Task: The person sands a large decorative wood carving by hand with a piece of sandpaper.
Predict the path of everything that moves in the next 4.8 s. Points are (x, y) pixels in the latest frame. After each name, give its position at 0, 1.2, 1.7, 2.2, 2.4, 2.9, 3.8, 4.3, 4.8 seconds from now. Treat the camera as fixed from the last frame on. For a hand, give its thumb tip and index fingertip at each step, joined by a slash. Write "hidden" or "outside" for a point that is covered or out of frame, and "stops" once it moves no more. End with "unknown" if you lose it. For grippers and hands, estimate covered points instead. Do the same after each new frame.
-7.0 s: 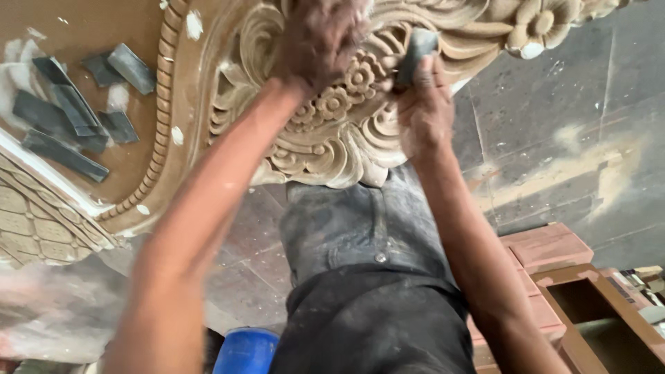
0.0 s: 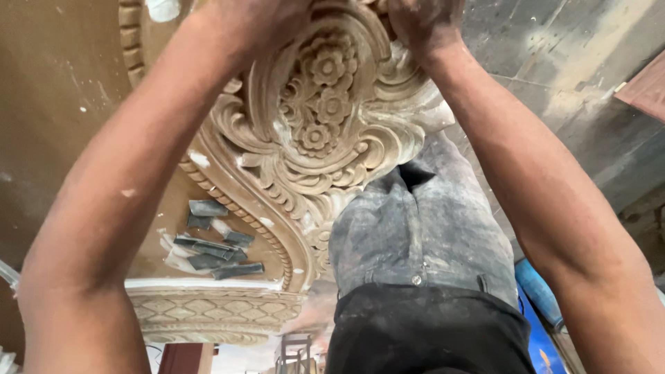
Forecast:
small gray sandpaper piece: hidden outside outside outside (331, 2) (331, 4) (309, 14) (307, 20) (304, 18)

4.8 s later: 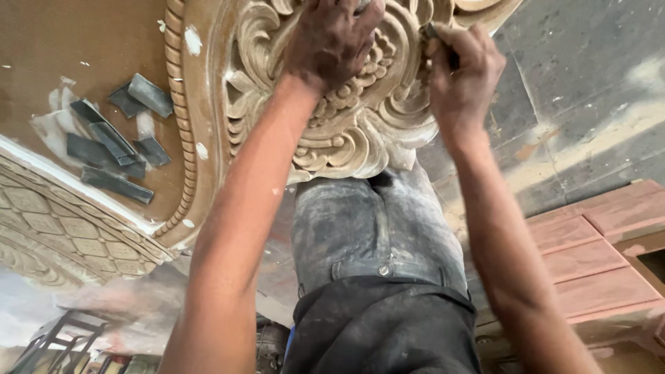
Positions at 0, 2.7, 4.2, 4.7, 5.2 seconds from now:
folded dark gray sandpaper piece: (436, 39) (444, 54) (474, 13) (442, 62) (435, 93)
small gray sandpaper piece: (362, 5) (372, 20) (377, 13) (372, 15) (368, 12)
left hand: (366, 28)/(380, 4) (375, 39)/(388, 15) (369, 14)/outside (378, 24)/outside (371, 34)/(385, 7)
right hand: (444, 25)/(439, 26) (437, 69)/(427, 59) (453, 37)/(450, 32) (441, 54)/(433, 61) (429, 87)/(435, 75)

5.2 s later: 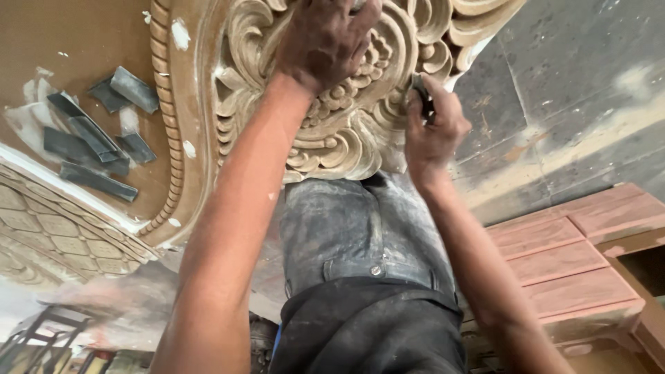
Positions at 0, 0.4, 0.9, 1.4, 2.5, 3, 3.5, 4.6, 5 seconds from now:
folded dark gray sandpaper piece: (422, 93) (422, 87) (426, 82) (435, 80) (416, 71) (413, 119) (414, 121) (426, 94) (424, 83)
left hand: (360, 30)/(374, 2) (359, 40)/(371, 10) (365, 31)/outside (368, 26)/outside (361, 30)/outside (362, 31)/outside (360, 29)/outside (358, 30)/(369, 3) (369, 20)/outside
right hand: (416, 86)/(422, 75) (419, 84)/(428, 69) (428, 66)/(435, 55) (434, 63)/(439, 50) (409, 80)/(418, 67) (414, 97)/(420, 91) (412, 107)/(415, 99) (425, 83)/(428, 82) (424, 66)/(423, 80)

